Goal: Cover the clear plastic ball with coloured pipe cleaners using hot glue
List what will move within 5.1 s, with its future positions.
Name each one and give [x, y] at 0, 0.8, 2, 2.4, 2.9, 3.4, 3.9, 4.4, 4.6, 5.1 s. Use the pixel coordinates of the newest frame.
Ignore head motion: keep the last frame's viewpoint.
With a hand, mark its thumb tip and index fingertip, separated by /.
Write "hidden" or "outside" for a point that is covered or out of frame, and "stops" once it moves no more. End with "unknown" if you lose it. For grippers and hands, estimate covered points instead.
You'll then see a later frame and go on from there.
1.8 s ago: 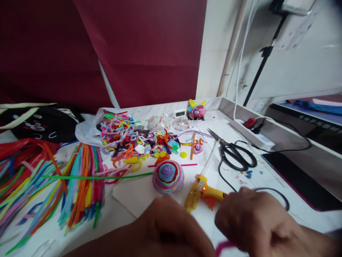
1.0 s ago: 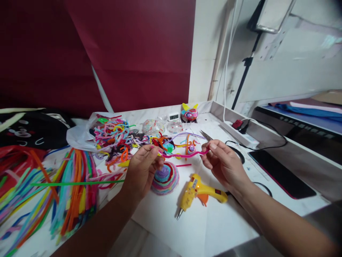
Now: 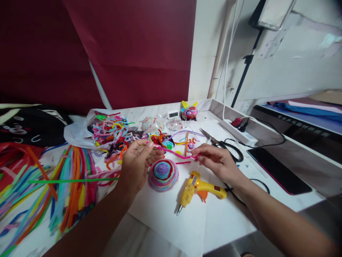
magenta pipe cleaner: [174, 153] [174, 153] [188, 167] [192, 171] [185, 172] [183, 162] [179, 155] [184, 158] [184, 154] [183, 154]
left hand: [156, 144]/[149, 144] [157, 147]/[152, 147] [176, 169]/[181, 174] [176, 167]/[173, 174] [170, 170]/[171, 175] [174, 165]/[173, 168] [173, 155]/[175, 160] [181, 157]/[179, 160] [182, 156]/[178, 157] [178, 156]/[177, 156]
right hand: [196, 158]/[192, 155] [194, 163]/[192, 164] [204, 160]/[194, 160] [209, 168]/[200, 170] [198, 178]/[203, 185] [193, 158]/[193, 162] [181, 157]/[180, 159] [186, 161]/[187, 165] [187, 158]/[190, 164] [187, 158]/[186, 162]

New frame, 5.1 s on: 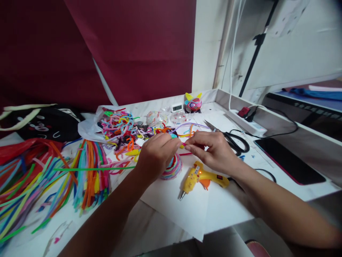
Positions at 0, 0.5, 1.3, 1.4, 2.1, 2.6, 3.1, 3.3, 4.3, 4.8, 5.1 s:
magenta pipe cleaner: [183, 144] [182, 145] [182, 150] [182, 150] [180, 147] [183, 153] [180, 146] [180, 144] [179, 142] [178, 139] [178, 135]
left hand: [178, 146]/[178, 146] [180, 147]/[180, 145] [181, 151]/[178, 154] [181, 151]/[178, 155] [178, 144]/[176, 152] [180, 149]/[179, 152] [175, 147]/[176, 149] [173, 147]/[175, 149] [168, 139]/[172, 139] [165, 139]/[169, 141] [162, 138]/[169, 134]
right hand: [187, 147]/[186, 151] [186, 148]/[185, 151] [187, 152]/[185, 158] [187, 152]/[185, 158] [184, 148]/[183, 151] [185, 151]/[187, 156] [187, 147]/[183, 149] [188, 146]/[186, 149] [186, 148]/[189, 151] [190, 143]/[191, 146] [190, 137]/[193, 140]

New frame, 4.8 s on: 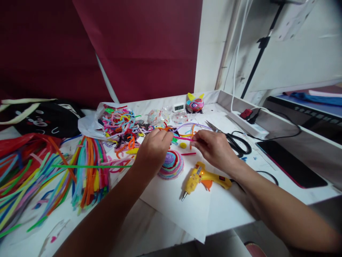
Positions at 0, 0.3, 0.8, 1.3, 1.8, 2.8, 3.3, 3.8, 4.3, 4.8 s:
magenta pipe cleaner: [182, 138] [182, 134] [180, 134] [180, 116] [179, 117] [184, 112] [187, 106] [200, 107] [163, 176] [183, 130]
ball wrapped in coloured pipe cleaners: [172, 163] [172, 163] [172, 163] [172, 163] [173, 163] [173, 160] [173, 140] [170, 141] [167, 141] [165, 148]
left hand: [168, 138]/[172, 139] [166, 136]/[173, 133] [161, 137]/[170, 132] [166, 137]/[158, 116] [175, 175]/[173, 150] [176, 172]/[172, 146] [171, 157]/[158, 122] unknown
right hand: [193, 143]/[195, 146] [194, 137]/[197, 139] [196, 137]/[196, 139] [199, 129]/[200, 129] [197, 132]/[197, 132] [196, 131]/[199, 131] [193, 135]/[196, 136] [197, 135]/[203, 135] [179, 160]/[184, 155] [185, 150]/[190, 148]

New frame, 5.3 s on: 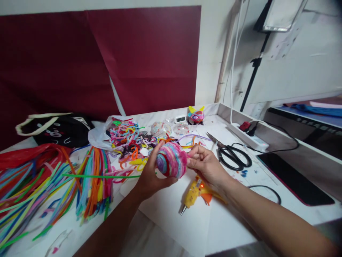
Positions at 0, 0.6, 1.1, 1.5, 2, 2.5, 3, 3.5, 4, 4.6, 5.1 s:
magenta pipe cleaner: [184, 156] [169, 190] [188, 148] [186, 139] [193, 134] [214, 123] [211, 123] [213, 112] [188, 139] [187, 141] [187, 128]
ball wrapped in coloured pipe cleaners: [172, 161] [167, 155] [171, 160] [174, 164] [176, 153] [187, 138] [189, 133] [178, 131] [184, 133] [186, 135] [181, 134]
left hand: [176, 179]/[162, 144] [165, 162]/[172, 152] [173, 170]/[174, 152] [174, 175]/[176, 153] [161, 155]/[168, 148] [189, 161]/[190, 155] [191, 139]/[189, 141] [180, 132]/[177, 135] [191, 139]/[187, 142] [198, 145]/[191, 146] [183, 137]/[180, 137]
right hand: [184, 161]/[190, 158] [178, 173]/[185, 166] [186, 160]/[192, 157] [186, 158]/[191, 156] [190, 152]/[197, 152] [202, 141]/[208, 143] [202, 141]/[208, 143] [199, 140]/[201, 141] [195, 145]/[200, 146] [194, 147]/[198, 148] [203, 136]/[203, 147]

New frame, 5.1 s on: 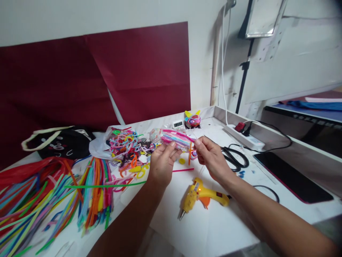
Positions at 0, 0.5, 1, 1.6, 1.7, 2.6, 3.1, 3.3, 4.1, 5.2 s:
magenta pipe cleaner: [179, 134] [171, 175] [178, 174] stops
ball wrapped in coloured pipe cleaners: [175, 140] [148, 141] [151, 138] [160, 141] [160, 142] [155, 140] [161, 143] [162, 144] stops
yellow hot glue gun: [196, 190] [196, 190] [196, 190] [197, 190] [198, 190] [210, 158] [206, 170] [206, 171] stops
left hand: [177, 143]/[175, 143] [148, 142]/[145, 146] [152, 139]/[149, 143] [161, 144]/[160, 145] [161, 145]/[160, 146] [157, 144]/[155, 146] [162, 148]/[162, 149] [164, 148]/[164, 148] stops
right hand: [195, 141]/[196, 151] [185, 165]/[184, 169] [194, 161]/[189, 162] [214, 198]/[211, 195] [215, 197]/[211, 195] [198, 168]/[205, 164] [196, 177]/[198, 169] [195, 178]/[197, 168] [196, 177]/[197, 169] [199, 177]/[199, 171]

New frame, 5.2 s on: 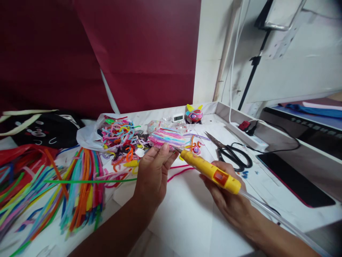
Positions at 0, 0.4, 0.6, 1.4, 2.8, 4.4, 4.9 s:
left hand: [172, 143]/[169, 143] [173, 145]/[172, 146] [171, 144]/[169, 147] [165, 142]/[166, 144] [162, 141]/[160, 144] [164, 142]/[162, 145] [159, 141]/[157, 144]

